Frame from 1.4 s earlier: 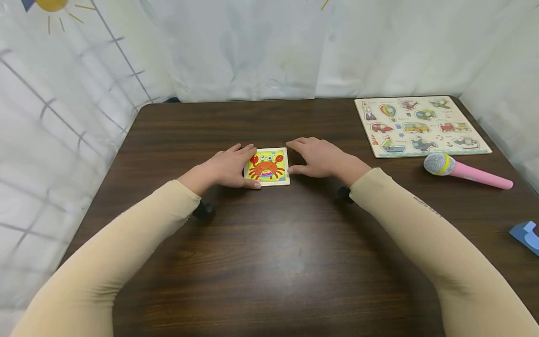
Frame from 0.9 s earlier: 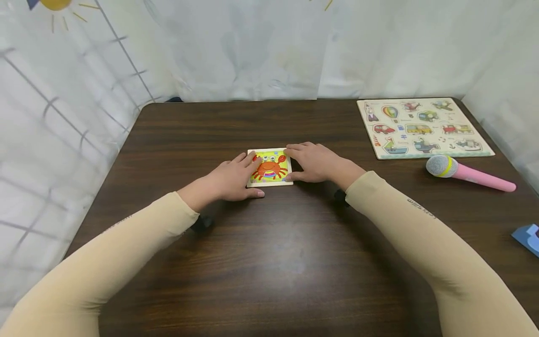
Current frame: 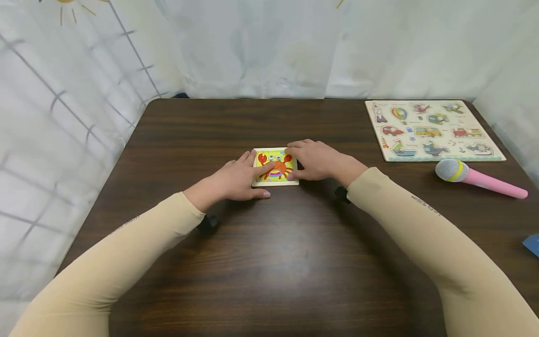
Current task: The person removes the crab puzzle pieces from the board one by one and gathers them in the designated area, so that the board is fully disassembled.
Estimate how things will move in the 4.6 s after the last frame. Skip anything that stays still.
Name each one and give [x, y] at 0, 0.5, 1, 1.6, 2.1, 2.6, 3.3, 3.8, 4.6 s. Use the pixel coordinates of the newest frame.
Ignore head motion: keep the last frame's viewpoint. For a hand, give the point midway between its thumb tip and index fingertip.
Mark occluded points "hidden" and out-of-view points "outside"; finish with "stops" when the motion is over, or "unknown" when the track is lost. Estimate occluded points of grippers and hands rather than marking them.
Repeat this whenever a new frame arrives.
yellow corner puzzle piece with red crab claw: [263, 157] [263, 157] [263, 157] [263, 157] [263, 157] [263, 157] [260, 155] [261, 150] [311, 151]
right hand: [278, 165] [258, 159] [256, 156] [258, 159] [258, 154] [256, 157] [251, 157] [252, 150] [305, 151]

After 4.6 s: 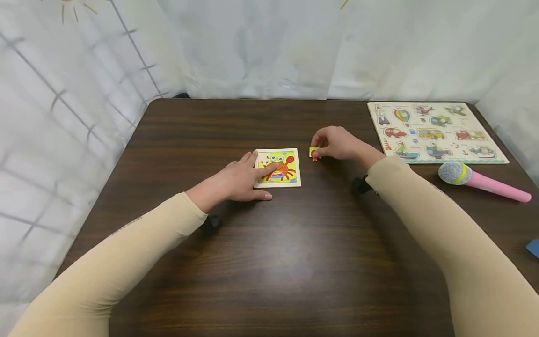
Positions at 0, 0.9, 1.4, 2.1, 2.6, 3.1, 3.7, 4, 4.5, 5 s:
yellow edge puzzle piece with crab eyes: [276, 156] [276, 156] [276, 156] [276, 156] [274, 155] [274, 154] [274, 154] [273, 155] [275, 155] [292, 144]
right hand: [307, 152] [305, 152] [276, 156] [264, 159] [263, 158] [265, 157] [266, 157] [265, 157] [267, 156] [284, 143]

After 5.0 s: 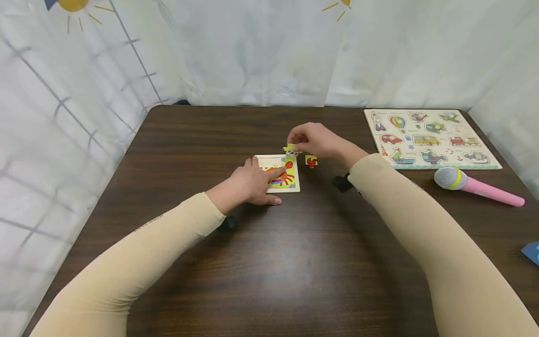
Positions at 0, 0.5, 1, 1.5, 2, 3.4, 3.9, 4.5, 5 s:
yellow edge puzzle piece with crab eyes: [291, 149] [334, 154] [332, 159] [330, 160] [330, 160] hidden hidden hidden [330, 161]
yellow and blue corner puzzle piece with red crab claw: [289, 163] [289, 163] [289, 163] [289, 163] [289, 163] [291, 160] [291, 160] [289, 160] [313, 153]
right hand: [283, 148] [329, 151] [326, 156] [323, 157] [323, 157] [279, 164] [279, 166] [279, 160] [305, 149]

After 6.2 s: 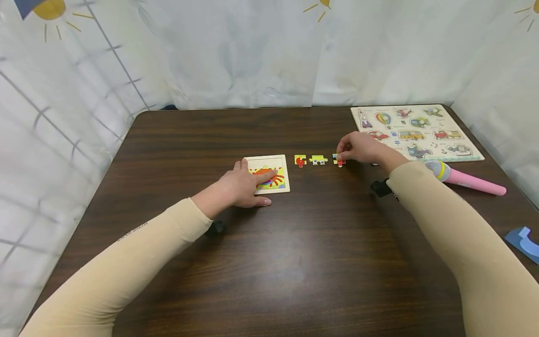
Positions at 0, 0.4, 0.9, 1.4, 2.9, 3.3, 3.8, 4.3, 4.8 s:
right hand: [332, 157] [331, 157] [331, 157] [308, 155] [254, 172] [250, 171] stops

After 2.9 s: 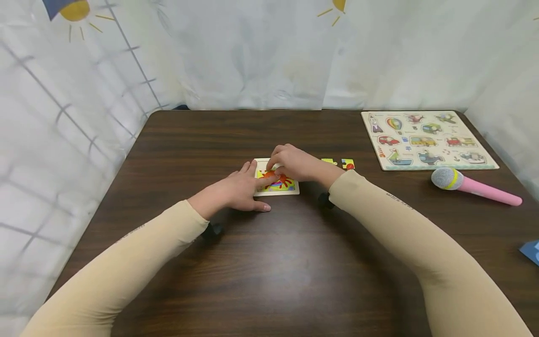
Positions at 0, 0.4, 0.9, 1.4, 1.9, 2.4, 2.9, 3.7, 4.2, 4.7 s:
yellow edge puzzle piece with red crab legs: [263, 175] [263, 175] [263, 175] [263, 175] [263, 175] [263, 175] [263, 173] [273, 165] [310, 169] [310, 176]
right hand: [263, 173] [259, 172] [258, 174] [258, 174] [258, 175] [258, 174] [258, 176] [270, 164] [307, 169] [307, 176]

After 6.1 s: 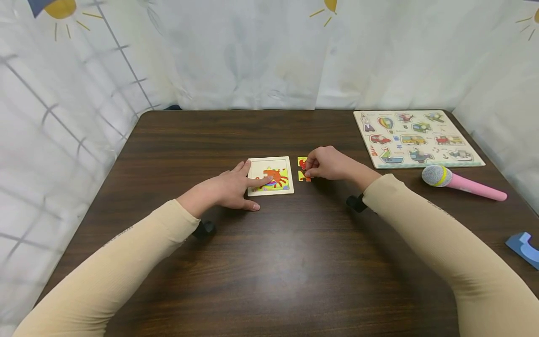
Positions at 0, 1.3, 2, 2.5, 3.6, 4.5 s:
orange crab body puzzle piece: [272, 174] [272, 174] [271, 174] [273, 173] [308, 170] [324, 176]
right hand: [300, 175] [265, 172] [264, 170] [260, 169] [301, 164] [317, 172]

